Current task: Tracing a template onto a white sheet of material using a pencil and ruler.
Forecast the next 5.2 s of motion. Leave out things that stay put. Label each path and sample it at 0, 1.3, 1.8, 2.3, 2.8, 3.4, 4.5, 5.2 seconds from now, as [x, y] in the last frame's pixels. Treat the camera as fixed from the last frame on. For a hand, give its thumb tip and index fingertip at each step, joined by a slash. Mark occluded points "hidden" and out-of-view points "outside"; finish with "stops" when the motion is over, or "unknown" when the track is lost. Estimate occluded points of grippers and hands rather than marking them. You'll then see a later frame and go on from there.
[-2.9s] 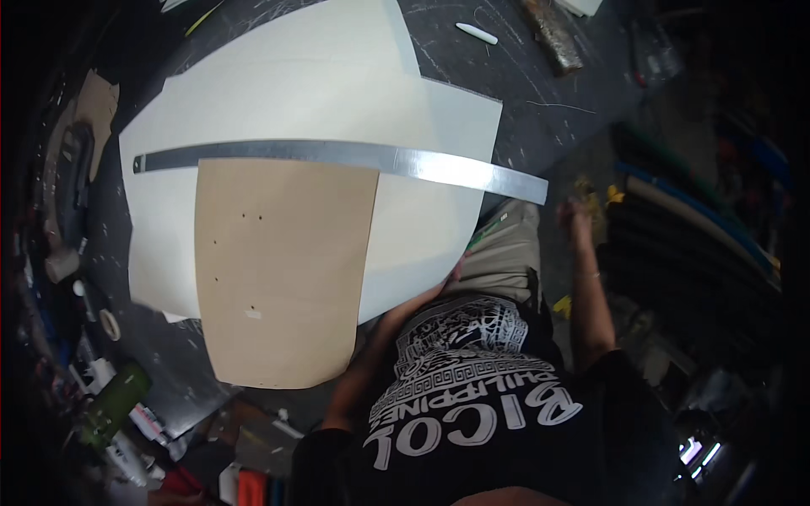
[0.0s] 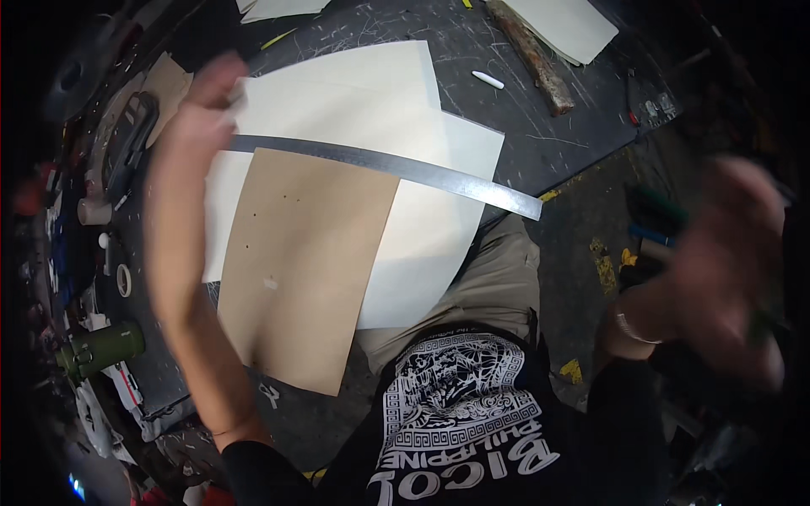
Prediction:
long steel ruler: [373, 161] [363, 159] [363, 155] [363, 152] [383, 146] [372, 156] [342, 149] [342, 152]
left hand: [175, 159]/[201, 99] [278, 154]/[238, 140] [288, 156]/[232, 147] [295, 158]/[235, 144] unknown

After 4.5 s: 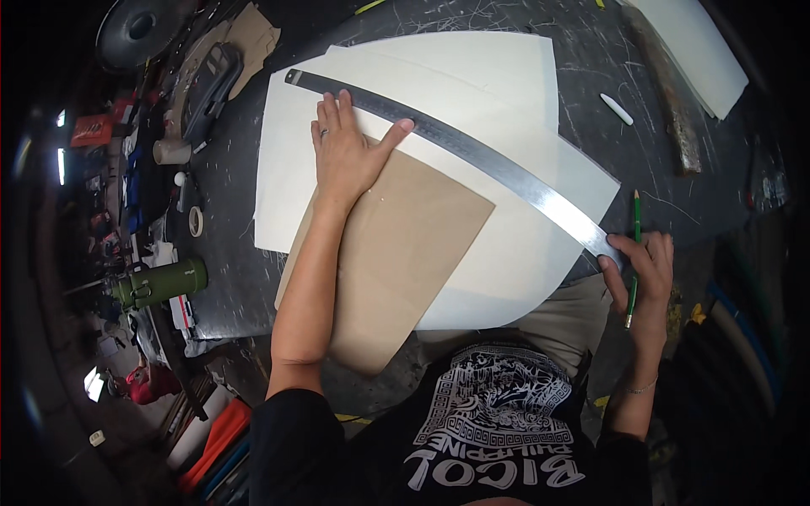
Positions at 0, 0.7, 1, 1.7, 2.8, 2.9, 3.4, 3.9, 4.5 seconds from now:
long steel ruler: [466, 147] [464, 146] [474, 149] [483, 159] [466, 126] [463, 126] [433, 114] [459, 124] [476, 133]
green pencil: [635, 258] [635, 258] [639, 261] [626, 253] [504, 89] [427, 54] [353, 45] [389, 56] [668, 254]
right hand: [611, 259]/[622, 241] [609, 260]/[621, 241] [611, 263]/[623, 244] [599, 264]/[612, 245] [473, 98]/[473, 83] [409, 63]/[416, 60] [348, 51]/[349, 55] [381, 65]/[383, 64] [657, 258]/[652, 239]

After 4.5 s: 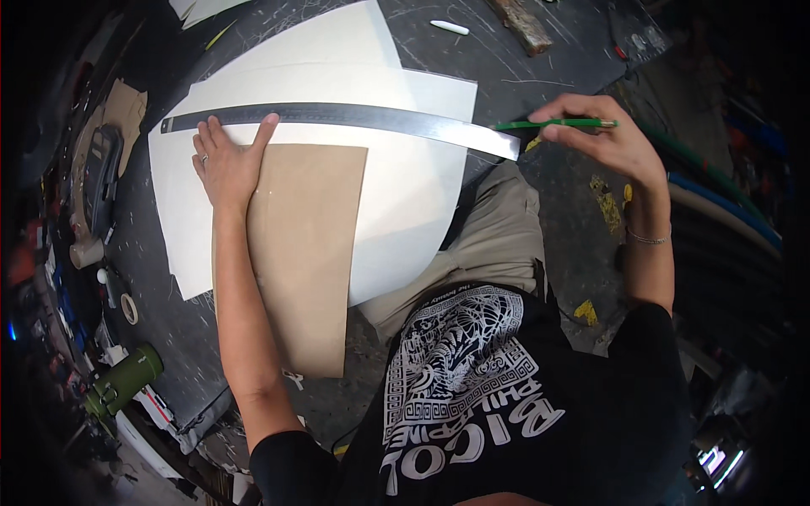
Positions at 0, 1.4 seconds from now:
long steel ruler: [339, 114] [321, 129]
left hand: [282, 122]/[213, 120] [276, 120]/[241, 109]
right hand: [545, 132]/[533, 120] [499, 236]/[491, 230]

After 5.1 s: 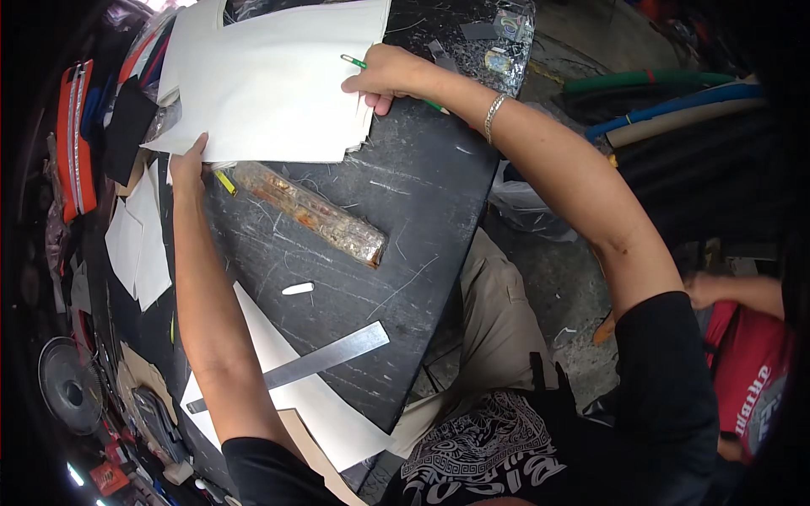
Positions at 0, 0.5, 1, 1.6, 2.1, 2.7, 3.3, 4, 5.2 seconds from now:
long steel ruler: [289, 372] [289, 372] [289, 372] [289, 372] [289, 372] [289, 372] [289, 372] [289, 372] [251, 388]
green pencil: [395, 83] [393, 79] [403, 50] [451, 151] [356, 48] [355, 49] hidden hidden [329, 338]
large notched white sheet: [272, 86] [261, 84] [263, 83] [268, 79] [264, 83] [254, 93] [279, 67] [274, 54] hidden
left hand: [209, 130]/[206, 140] [193, 153]/[201, 161] [197, 153]/[202, 161] [212, 149]/[199, 162] [214, 142]/[201, 155] [213, 144]/[195, 160] [209, 201]/[195, 194] [319, 481]/[303, 482] [368, 476]/[317, 467]
right hand: [355, 87]/[370, 97] [343, 71]/[373, 84] [379, 37]/[383, 50] [449, 138]/[434, 134] [354, 66]/[351, 49] [346, 62]/[350, 42] [373, 43]/[366, 21] [380, 18]/[367, 2] [341, 357]/[326, 336]

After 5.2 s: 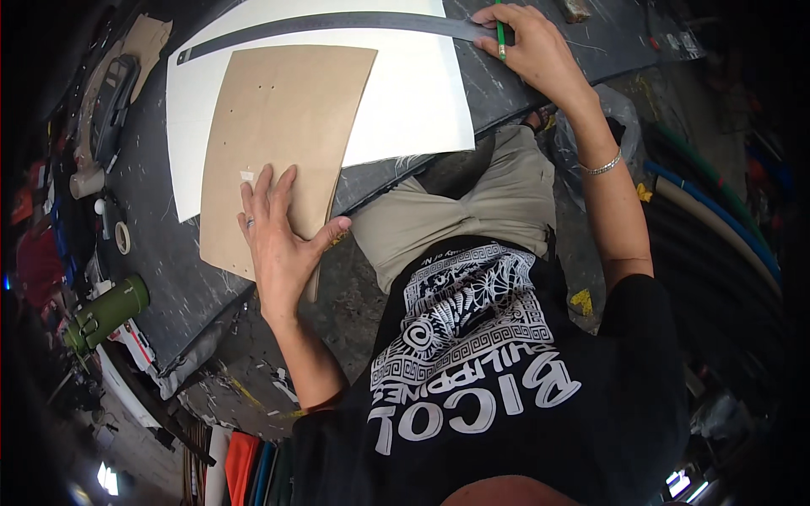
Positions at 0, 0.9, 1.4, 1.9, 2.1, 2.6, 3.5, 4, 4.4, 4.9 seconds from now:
long steel ruler: [332, 20] [524, 20] [503, 9] [512, 17] [512, 17] outside [292, 36] [309, 42] stops
green pencil: [500, 23] [628, 125] [622, 98] outside outside [598, 120] [401, 5] outside hidden hidden
brown paper template: [278, 152] [219, 136] [293, 109] [304, 89] [307, 89] [309, 80] [305, 82] [307, 78] [308, 88] [333, 86]
left hand: [347, 222]/[293, 173] [101, 154]/[105, 147] [167, 174]/[158, 161] [179, 169]/[172, 160] [180, 172]/[172, 163] [183, 131]/[177, 126] [187, 125]/[182, 125] [182, 131]/[178, 129] [176, 134]/[174, 131] [179, 131]/[179, 136]
right hand: [489, 44]/[491, 23] [594, 128]/[606, 118] [582, 115]/[594, 84] outside [549, 45]/outside [584, 144]/[596, 126] [452, 34]/[447, 8] [534, 1]/outside [490, 102]/[501, 120] [485, 100]/[486, 91]

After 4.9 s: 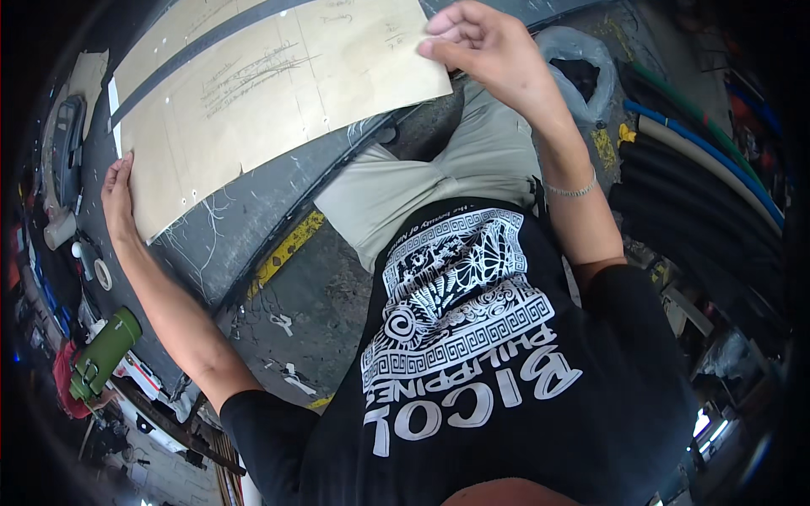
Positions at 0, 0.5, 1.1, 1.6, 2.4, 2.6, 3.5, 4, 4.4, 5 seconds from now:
brown paper template: [259, 70] [241, 80] [241, 74] [244, 78] [245, 80] [246, 78] [241, 92] [235, 88] [242, 85] [248, 73]
left hand: [132, 158]/[134, 163] [121, 169]/[125, 170] [126, 168]/[130, 168] [122, 169]/[126, 168] [121, 173]/[124, 170] [122, 170]/[125, 168] [134, 172]/[133, 183] [136, 171]/[134, 179] [143, 166]/[140, 174] [136, 174]/[137, 180]
right hand: [434, 47]/[434, 39] [413, 45]/[423, 43] [436, 47]/[435, 45] [419, 46]/[420, 31] [426, 63]/[434, 57] [428, 62]/[435, 57] [426, 58]/[412, 42] [428, 60]/[416, 44] [429, 67]/[414, 49] [423, 76]/[412, 56]

